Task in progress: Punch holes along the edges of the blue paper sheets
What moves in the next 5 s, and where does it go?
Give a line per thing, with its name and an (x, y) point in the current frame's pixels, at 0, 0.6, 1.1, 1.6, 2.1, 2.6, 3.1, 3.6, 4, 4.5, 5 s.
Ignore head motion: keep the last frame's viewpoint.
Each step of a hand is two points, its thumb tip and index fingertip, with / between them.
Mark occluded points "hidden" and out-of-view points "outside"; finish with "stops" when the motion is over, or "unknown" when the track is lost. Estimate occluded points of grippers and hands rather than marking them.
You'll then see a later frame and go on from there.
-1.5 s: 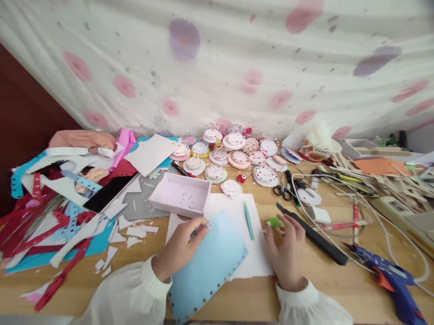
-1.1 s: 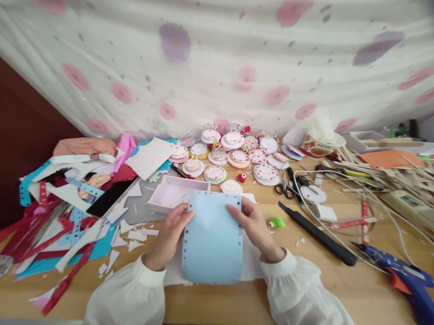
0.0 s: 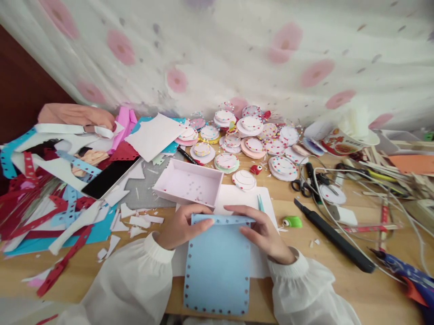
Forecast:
light blue paper sheet with punched holes: (218, 265) (218, 270) (218, 272) (218, 276) (224, 276) (221, 280) (220, 279) (221, 276) (217, 273) (217, 276) (210, 263)
left hand: (213, 220)/(213, 217) (217, 226)/(218, 218) (220, 222)/(218, 221) (221, 225)/(220, 229) (217, 224)/(214, 228) (220, 229)/(219, 231) (219, 230)/(217, 235) (219, 223)/(215, 228) (215, 220)/(213, 226) (218, 223)/(217, 227) (208, 202)/(211, 200)
right hand: (239, 225)/(227, 212) (230, 223)/(227, 222) (226, 223)/(224, 224) (225, 225)/(226, 231) (230, 225)/(233, 233) (224, 228)/(229, 236) (225, 230)/(229, 239) (231, 223)/(239, 237) (231, 222)/(233, 232) (226, 226)/(224, 234) (231, 218)/(230, 226)

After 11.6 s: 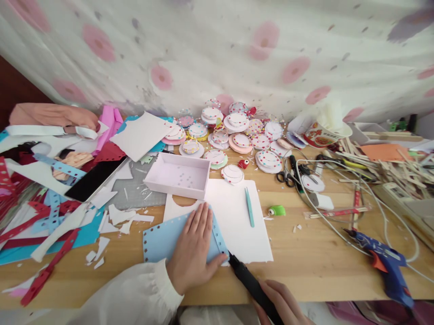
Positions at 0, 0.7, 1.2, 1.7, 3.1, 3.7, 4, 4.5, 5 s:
light blue paper sheet with punched holes: hidden (177, 239) (178, 239) (178, 239) (177, 239) (192, 254) (192, 264) (192, 265) (211, 261)
black utility knife: hidden hidden hidden (254, 281) (257, 231) (312, 249) (336, 266) stops
narrow light blue paper strip: hidden hidden hidden hidden hidden (204, 213) (203, 226) (90, 225) (62, 211)

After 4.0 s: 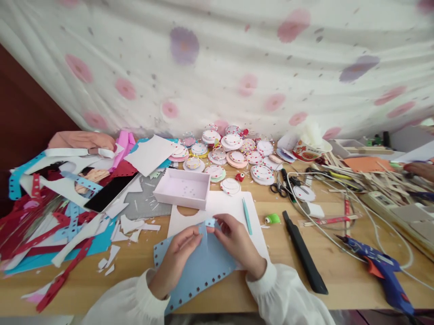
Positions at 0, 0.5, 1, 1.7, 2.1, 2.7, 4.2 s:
light blue paper sheet with punched holes: (197, 264) (197, 268) (213, 263) (214, 275) (215, 279) (201, 261) (199, 252)
green hole punch: (273, 219) (273, 219) (273, 219) (273, 219) (273, 219) (268, 215) (213, 221)
shallow pink box: (182, 188) (182, 188) (182, 188) (202, 216) (203, 209) stops
narrow light blue paper strip: (205, 230) (111, 228) (88, 217) stops
left hand: (200, 234)/(208, 236) (108, 231)/(114, 227) (157, 210)/(157, 194) (204, 247)/(205, 234) (207, 261)/(210, 263) (194, 236)/(193, 243) (202, 225)/(184, 230)
right hand: (216, 229)/(214, 224) (212, 231)/(212, 235) (228, 225)/(227, 227) (231, 236)/(228, 240) (271, 240)/(263, 228) (264, 217)/(267, 209) (212, 234)/(207, 221)

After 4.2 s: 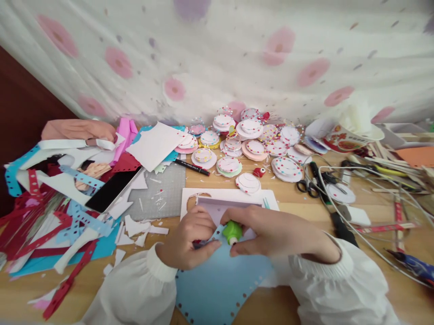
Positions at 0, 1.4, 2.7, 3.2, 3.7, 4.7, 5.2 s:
light blue paper sheet with punched holes: (218, 280) (219, 279) (213, 284) (209, 295) (216, 285) (217, 281) (217, 280)
green hole punch: (232, 232) (232, 231) (220, 233) (219, 241) (226, 231) (229, 234) (229, 234)
left hand: (220, 241)/(197, 246) (221, 238)/(202, 248) (237, 264)/(220, 231) (234, 265)/(217, 242) (227, 248)/(217, 241) (221, 236)/(215, 240) (221, 236)/(217, 240)
right hand: (233, 254)/(226, 235) (232, 255)/(224, 232) (222, 243)/(210, 235) (225, 250)/(213, 241) (228, 245)/(224, 233) (228, 251)/(219, 229) (230, 250)/(217, 226)

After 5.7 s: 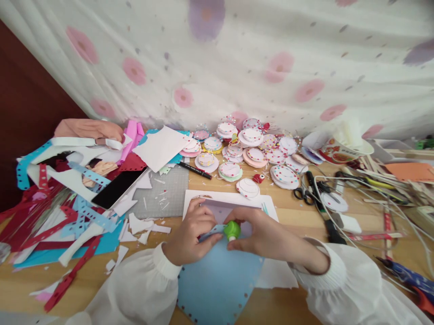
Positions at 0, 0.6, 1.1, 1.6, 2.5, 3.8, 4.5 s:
left hand: (222, 234)/(217, 239) (223, 239)/(222, 232) (233, 260)/(222, 232) (232, 255)/(222, 229) (222, 231)/(209, 238) (221, 229)/(214, 236) (221, 230)/(213, 237)
right hand: (229, 245)/(225, 228) (229, 241)/(228, 234) (224, 245)/(217, 233) (223, 240)/(218, 231) (236, 240)/(231, 229) (236, 245)/(228, 226) (232, 244)/(234, 237)

